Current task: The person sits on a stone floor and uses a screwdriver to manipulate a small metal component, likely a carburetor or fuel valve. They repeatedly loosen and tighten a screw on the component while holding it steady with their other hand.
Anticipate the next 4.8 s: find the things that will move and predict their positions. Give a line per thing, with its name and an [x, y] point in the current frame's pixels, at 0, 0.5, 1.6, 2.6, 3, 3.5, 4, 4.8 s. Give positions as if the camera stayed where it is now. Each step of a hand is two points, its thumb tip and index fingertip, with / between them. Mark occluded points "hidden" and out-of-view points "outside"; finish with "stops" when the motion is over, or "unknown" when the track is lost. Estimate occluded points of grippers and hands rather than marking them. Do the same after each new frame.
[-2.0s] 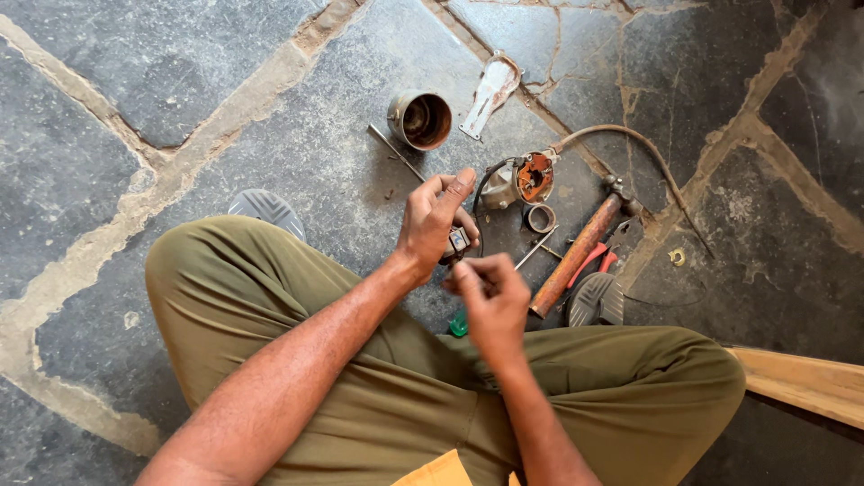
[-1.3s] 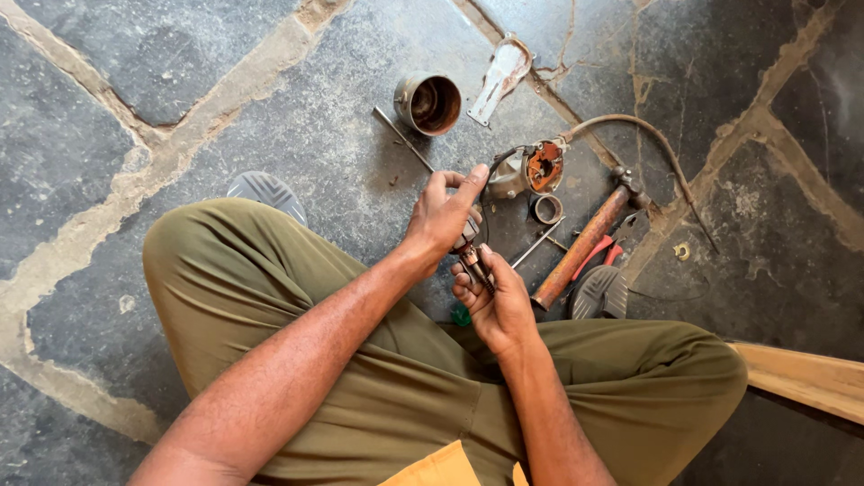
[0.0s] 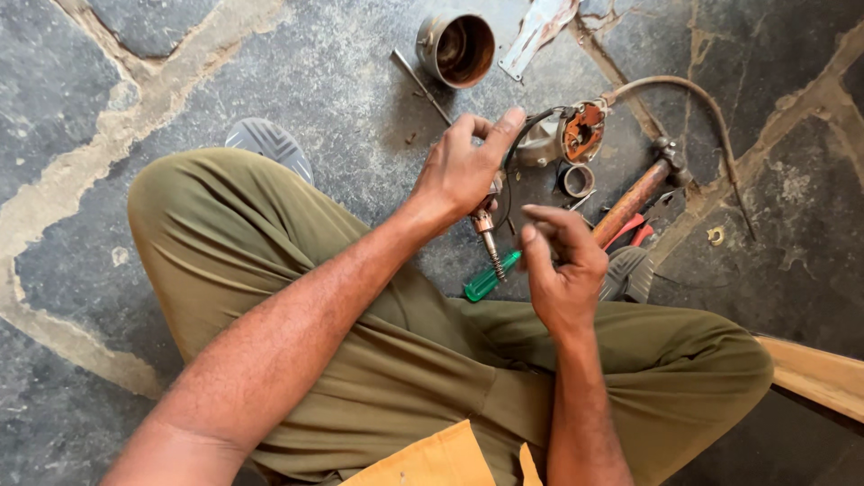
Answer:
motor armature with worm shaft: [483, 212] [478, 224] [482, 220] [505, 222] [509, 212] [502, 171] [544, 187] [547, 163]
small piece of sandpaper: [547, 244] [515, 260] [532, 253] [535, 249] [531, 241] [561, 221] [594, 231] [604, 212]
left hand: [514, 114]/[497, 146] [516, 117]/[490, 143] [520, 119]/[492, 142] [516, 132]/[563, 134] [505, 112]/[535, 122] [513, 131]/[513, 148] [521, 139]/[564, 177] [536, 135]/[567, 165]
right hand: [527, 229]/[530, 210] [498, 243]/[490, 216] [508, 241]/[502, 223] [553, 217]/[544, 208] [545, 214]/[538, 203] [585, 210]/[566, 207] [625, 226]/[602, 220] [608, 219]/[615, 208]

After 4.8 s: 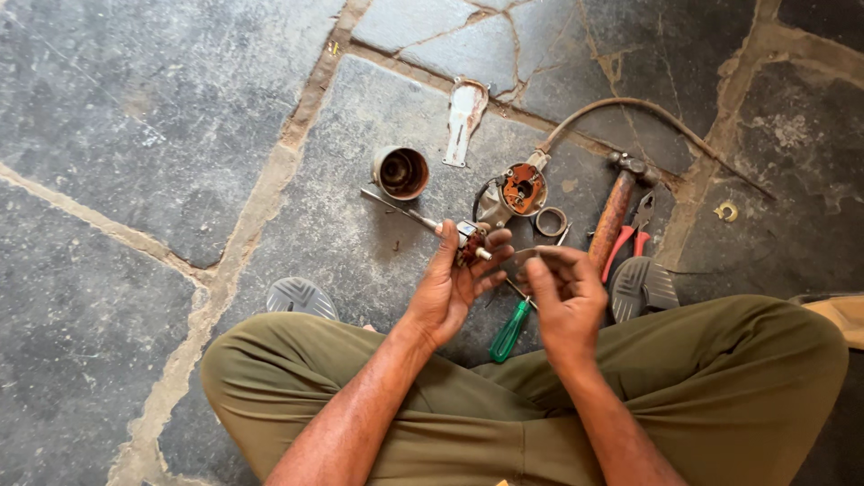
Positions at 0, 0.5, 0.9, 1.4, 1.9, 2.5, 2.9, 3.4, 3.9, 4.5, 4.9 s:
motor armature with worm shaft: [467, 240] [471, 245] [465, 257] [462, 266] [483, 263] [491, 258] [491, 260] [491, 260] [489, 259] stops
small piece of sandpaper: [531, 259] [502, 271] [492, 288] [505, 293] [514, 288] [515, 292] [521, 282] [520, 283] [518, 289] stops
left hand: [443, 227]/[489, 233] [460, 233]/[504, 248] [466, 250]/[495, 265] [475, 257]/[490, 274] [493, 259]/[500, 268] [498, 258]/[504, 268] [500, 268]/[504, 265] [500, 263]/[503, 270] [499, 262]/[501, 268] [494, 262]/[496, 258] [496, 259]/[500, 270]
right hand: [534, 264]/[540, 251] [490, 270]/[499, 259] [487, 291]/[490, 282] [492, 294]/[500, 287] [514, 277]/[517, 280] [515, 292]/[518, 289] [520, 282]/[525, 284] [519, 281]/[525, 285] [514, 281]/[519, 284] stops

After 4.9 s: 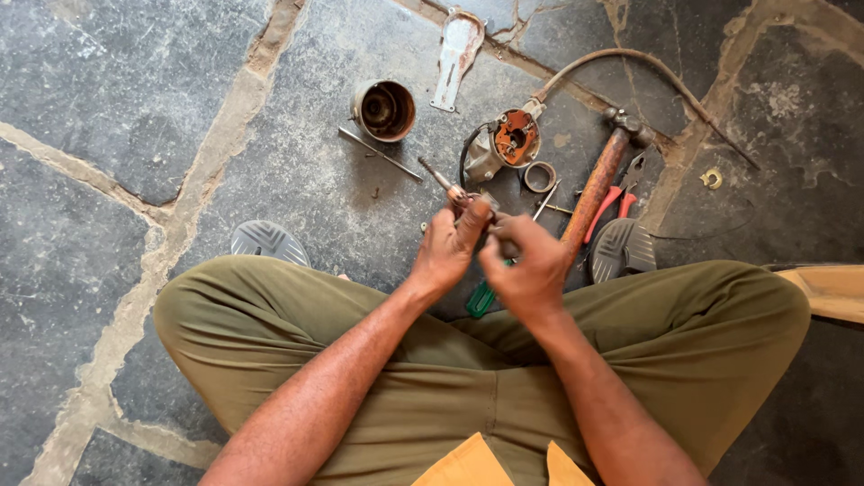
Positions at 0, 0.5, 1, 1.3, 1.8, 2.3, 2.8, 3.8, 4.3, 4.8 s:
motor armature with worm shaft: [471, 205] [472, 206] [472, 207] [477, 210] [472, 207] [468, 204] [456, 196] [457, 200] stops
small piece of sandpaper: [502, 240] [505, 242] [503, 241] [504, 244] [498, 239] [493, 239] [502, 233] [478, 223] [484, 229] [488, 232]
left hand: [487, 206]/[487, 221] [489, 208]/[487, 219] [485, 208]/[490, 219] [492, 217]/[486, 218] [481, 207]/[489, 218] [472, 201]/[488, 218] [445, 180]/[482, 205] [455, 184]/[470, 213] [467, 192]/[476, 216] [474, 195]/[478, 211]
right hand: [497, 236]/[503, 235] [497, 236]/[504, 236] [498, 240]/[502, 238] [502, 229]/[508, 232] [497, 228]/[500, 228] [499, 227]/[501, 224] [512, 219]/[513, 219] [475, 224]/[485, 206] [482, 230]/[485, 219] [484, 229]/[483, 224]

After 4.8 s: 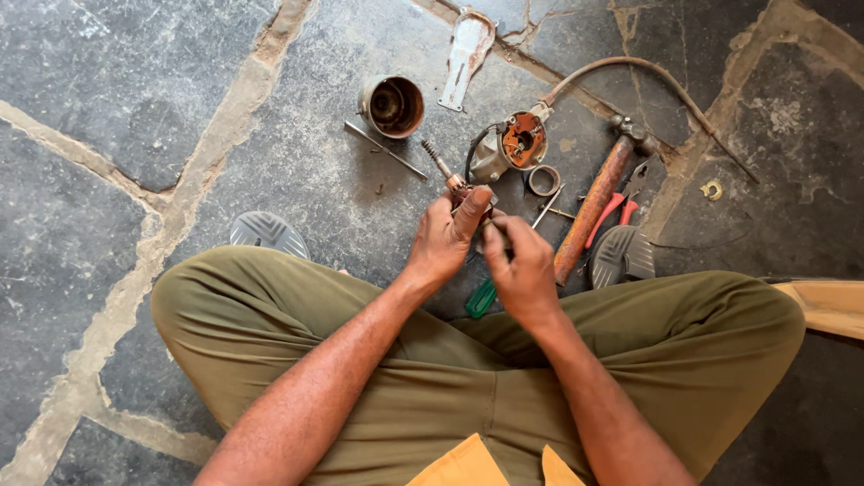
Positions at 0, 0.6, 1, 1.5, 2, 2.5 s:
right hand: [491, 229]/[490, 224] [490, 234]/[497, 220] [492, 227]/[492, 224] [496, 226]/[490, 224] [487, 232]/[498, 223] [498, 231]/[508, 227]

